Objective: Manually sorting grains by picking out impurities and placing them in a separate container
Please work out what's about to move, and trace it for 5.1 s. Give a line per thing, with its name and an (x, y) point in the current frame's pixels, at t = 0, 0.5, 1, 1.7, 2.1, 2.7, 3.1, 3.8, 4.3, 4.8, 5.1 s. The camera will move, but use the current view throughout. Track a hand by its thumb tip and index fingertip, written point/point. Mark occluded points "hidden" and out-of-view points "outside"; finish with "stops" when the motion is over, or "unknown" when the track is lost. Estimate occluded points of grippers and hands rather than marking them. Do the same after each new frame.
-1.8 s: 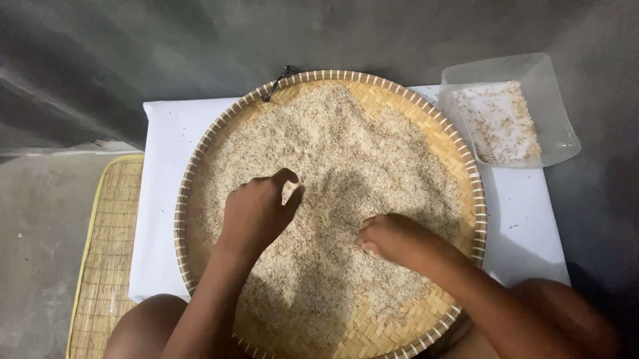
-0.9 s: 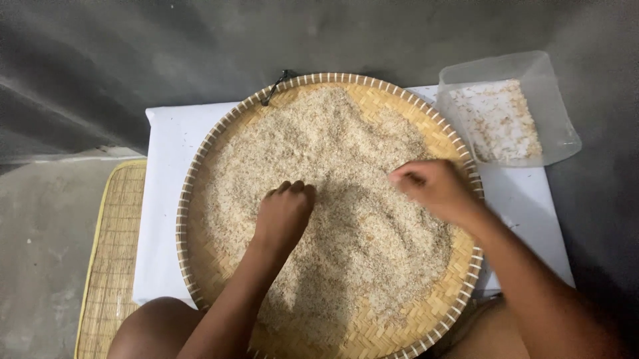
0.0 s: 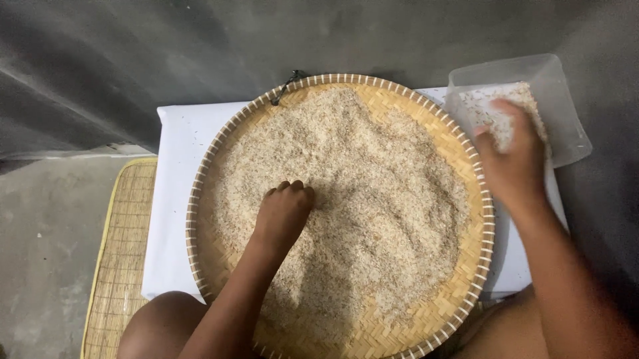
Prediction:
left hand: (305, 200)/(304, 205) (354, 215)/(362, 221) (327, 206)/(333, 208) (322, 213)/(324, 205) (304, 203)/(306, 192) (299, 226)/(303, 226) (334, 209)/(337, 214) (347, 237)/(358, 228) (370, 235)/(365, 206) (322, 209)/(328, 186) (331, 190)/(334, 185)
right hand: (481, 134)/(497, 105) (356, 196)/(352, 219) (464, 156)/(456, 126) (381, 242)/(383, 241) (513, 136)/(506, 118) (436, 168)/(435, 165) (393, 194)/(391, 208) (511, 127)/(517, 102) (407, 178)/(399, 166) (401, 206)/(401, 208) (395, 206)/(388, 209)

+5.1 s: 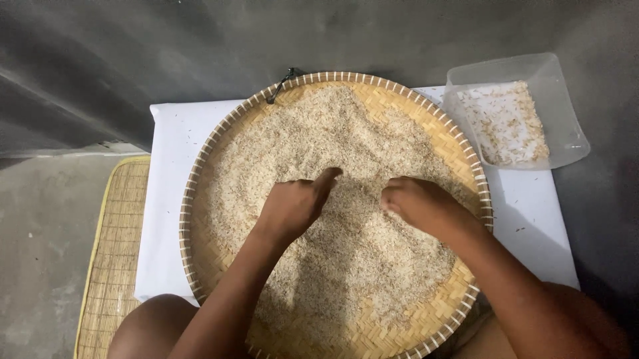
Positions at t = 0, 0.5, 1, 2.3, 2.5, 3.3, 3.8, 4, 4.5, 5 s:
left hand: (331, 187)/(334, 182) (349, 195)/(351, 180) (338, 187)/(325, 192) (345, 220)/(348, 221) (361, 201)/(364, 200) (347, 215)/(344, 225) (374, 238)/(382, 230) (365, 233)/(372, 223) (359, 239)/(363, 237) (388, 237)/(395, 228)
right hand: (394, 204)/(388, 207) (459, 148)/(456, 138) (361, 192)/(368, 192) (394, 203)/(394, 202) (390, 201)/(386, 199) (455, 151)/(474, 99) (357, 204)/(349, 225) (389, 184)/(385, 194) (429, 149)/(423, 148) (486, 123)/(486, 95)

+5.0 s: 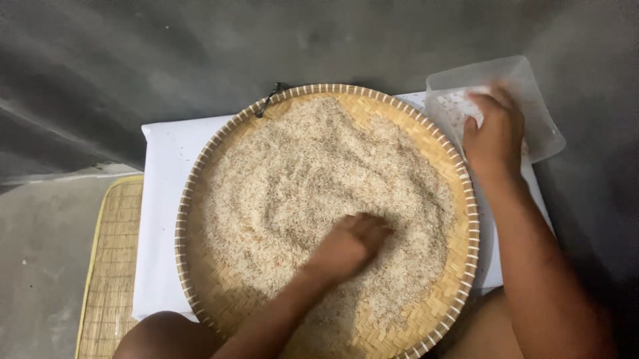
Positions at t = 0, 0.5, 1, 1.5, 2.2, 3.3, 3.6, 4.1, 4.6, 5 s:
left hand: (383, 239)/(390, 229) (360, 216)/(361, 195) (335, 205)/(360, 170) (360, 218)/(371, 214) (355, 210)/(372, 199) (358, 218)/(369, 217) (360, 216)/(364, 213) (386, 199)/(390, 201) (407, 163)/(415, 158) (368, 228)/(375, 221)
right hand: (471, 124)/(469, 97) (405, 175)/(426, 148) (323, 260)/(322, 247) (426, 178)/(419, 179) (422, 186)/(419, 195) (426, 218)/(430, 228) (412, 240)/(416, 240) (535, 142)/(532, 123) (546, 146)/(532, 133) (460, 194)/(443, 175)

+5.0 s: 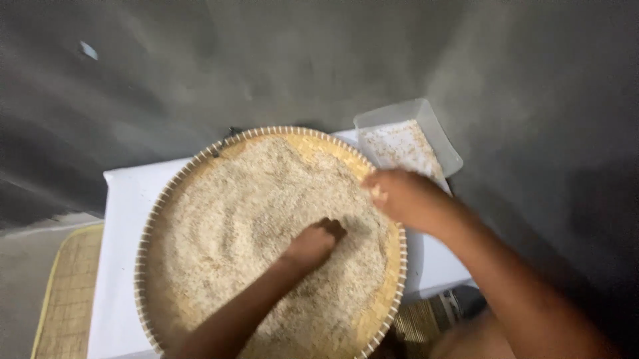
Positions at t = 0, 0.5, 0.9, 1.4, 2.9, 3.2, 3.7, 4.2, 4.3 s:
pile of rice grains: (272, 243) (272, 243) (279, 233) (288, 240) (280, 235) stops
left hand: (322, 247)/(328, 240) (310, 228)/(311, 230) (338, 279)/(352, 254) (264, 244)/(276, 228) (302, 278)/(302, 281) (303, 284)/(305, 282) (335, 212)/(336, 212) (332, 213)/(329, 214) (324, 205)/(327, 217)
right hand: (377, 203)/(366, 190) (373, 231)/(373, 232) (371, 209)/(371, 208) (348, 237)/(353, 236) (395, 165)/(397, 165) (428, 146)/(429, 136) (355, 212)/(345, 201) (340, 210)/(337, 211) (348, 201)/(344, 203)

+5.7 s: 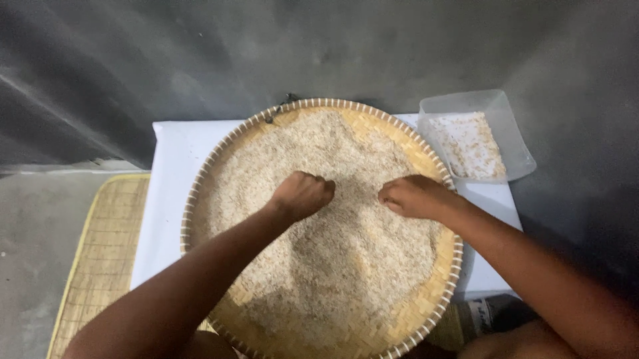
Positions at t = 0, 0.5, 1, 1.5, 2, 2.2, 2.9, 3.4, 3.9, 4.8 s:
left hand: (317, 189)/(318, 192) (310, 189)/(314, 193) (316, 188)/(324, 192) (314, 197)/(317, 203) (316, 197)/(320, 201) (323, 196)/(324, 194) (342, 212)/(344, 200) (358, 201)/(357, 200) (377, 200)/(376, 197) (345, 214)/(345, 207)
right hand: (391, 203)/(392, 205) (391, 211)/(390, 209) (387, 210)/(388, 210) (381, 191)/(382, 191) (369, 186)/(370, 185) (368, 188)/(367, 186) (418, 142)/(419, 147) (430, 169)/(421, 163) (381, 185)/(376, 197) (370, 189)/(373, 160)

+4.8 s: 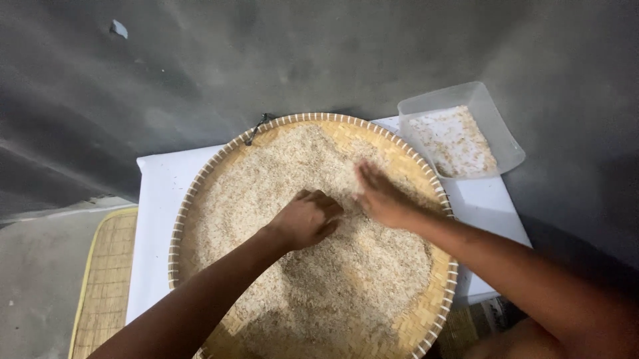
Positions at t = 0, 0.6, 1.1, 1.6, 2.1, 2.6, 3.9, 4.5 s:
left hand: (336, 225)/(335, 217) (318, 213)/(319, 211) (327, 210)/(333, 210) (338, 211)/(341, 210) (335, 206)/(342, 200) (332, 204)/(338, 201) (365, 211)/(367, 204) (367, 220)/(365, 218)
right hand: (360, 195)/(358, 165) (362, 190)/(358, 190) (361, 195)/(364, 194) (377, 169)/(381, 180) (416, 168)/(409, 173) (375, 223)/(372, 221) (407, 188)/(405, 195) (389, 210)/(388, 213)

